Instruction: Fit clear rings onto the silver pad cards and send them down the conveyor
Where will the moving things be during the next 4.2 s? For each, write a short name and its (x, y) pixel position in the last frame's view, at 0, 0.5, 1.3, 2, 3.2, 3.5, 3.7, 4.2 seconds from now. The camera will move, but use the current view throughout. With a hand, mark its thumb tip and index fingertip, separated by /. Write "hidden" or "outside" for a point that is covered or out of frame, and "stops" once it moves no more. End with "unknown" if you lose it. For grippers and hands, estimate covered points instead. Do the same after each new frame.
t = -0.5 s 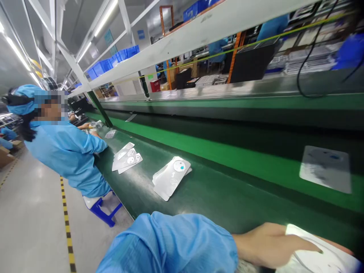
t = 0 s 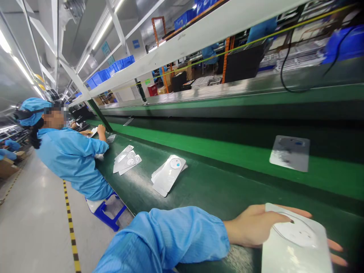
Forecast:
silver pad card: (296, 246) (302, 271) outside outside outside (294, 260) (293, 173) (278, 148)
silver pad card: (290, 153) (290, 153) (290, 153) (290, 153) (290, 153) (290, 153) (290, 153) (244, 123)
left hand: (301, 230)/(307, 214) (329, 249)/(336, 246) outside outside (347, 271)/(310, 212) (328, 240)/(298, 203) (286, 150)/(268, 140) (263, 126)/(258, 130)

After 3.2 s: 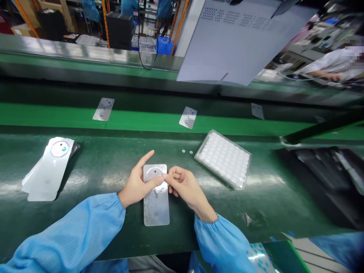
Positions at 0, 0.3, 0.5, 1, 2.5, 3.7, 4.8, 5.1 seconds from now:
silver pad card: (156, 196) (150, 187) (145, 130) (76, 117) stops
silver pad card: (104, 109) (104, 109) (104, 109) (90, 89) (139, 195) (143, 192) (142, 188) (142, 188)
small clear ring: (184, 151) (184, 151) (184, 151) (184, 151) (184, 151) (184, 151) (165, 240) (167, 237)
left hand: (164, 177)/(153, 152) (158, 165)/(149, 149) (140, 114)/(132, 108) (123, 94)/(123, 99) (147, 170)/(150, 183) (148, 166)/(152, 172) (143, 163)/(148, 166) (144, 164)/(149, 166)
right hand: (162, 175)/(168, 181) (171, 168)/(162, 175) (172, 167)/(162, 175) (171, 166)/(159, 174) (155, 176)/(149, 175) (282, 231)/(276, 224) (171, 255)/(163, 247) (172, 255)/(163, 240)

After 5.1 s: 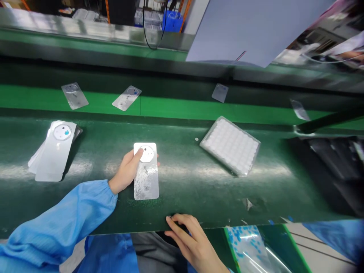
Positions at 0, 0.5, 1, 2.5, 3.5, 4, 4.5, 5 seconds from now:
silver pad card: (146, 171) (148, 175) (155, 191) (157, 196) (148, 192) (120, 87) (107, 88) (107, 88)
silver pad card: (127, 98) (127, 98) (127, 98) (127, 98) (127, 98) (127, 98) (74, 70) (146, 163)
small clear ring: (168, 218) (166, 195) (164, 173) hidden hidden hidden hidden hidden
left hand: (148, 149)/(152, 152) (151, 156)/(138, 137) (164, 178)/(166, 173) (163, 183)/(166, 167) (161, 177)/(153, 157) (118, 59)/(116, 63) (121, 67)/(120, 71) (156, 151)/(153, 147)
right hand: (173, 233)/(165, 219) (181, 223)/(173, 223) (166, 171)/(182, 182) (164, 178)/(165, 185) (171, 168)/(160, 181) (171, 168)/(159, 178) (168, 163)/(154, 173) (147, 168)/(152, 180)

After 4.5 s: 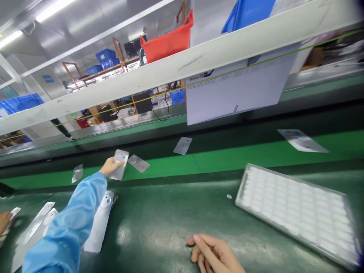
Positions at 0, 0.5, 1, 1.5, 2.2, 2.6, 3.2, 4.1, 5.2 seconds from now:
silver pad card: (118, 165) (172, 231) (174, 246) (181, 254) (180, 258) (177, 261) (179, 259) (182, 251) outside
left hand: (141, 156)/(142, 155) (174, 217)/(175, 212) (178, 222)/(180, 228) (175, 222)/(178, 237) (175, 223)/(181, 238) (172, 221)/(181, 233) (176, 223)/(185, 234) (171, 222)/(181, 230) (199, 266)/(205, 259)
right hand: (193, 234)/(185, 248) (172, 239)/(184, 258) (185, 228)/(183, 234) (185, 229)/(178, 225) (187, 230)/(180, 230) (198, 227)/(196, 234) unknown

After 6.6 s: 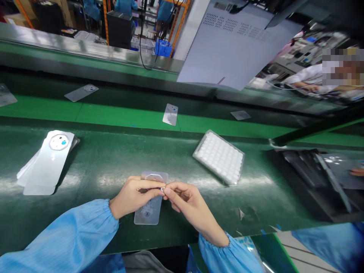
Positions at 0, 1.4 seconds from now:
left hand: (162, 191)/(167, 186) (161, 192)/(145, 154)
right hand: (164, 189)/(163, 197) (158, 183)/(162, 194)

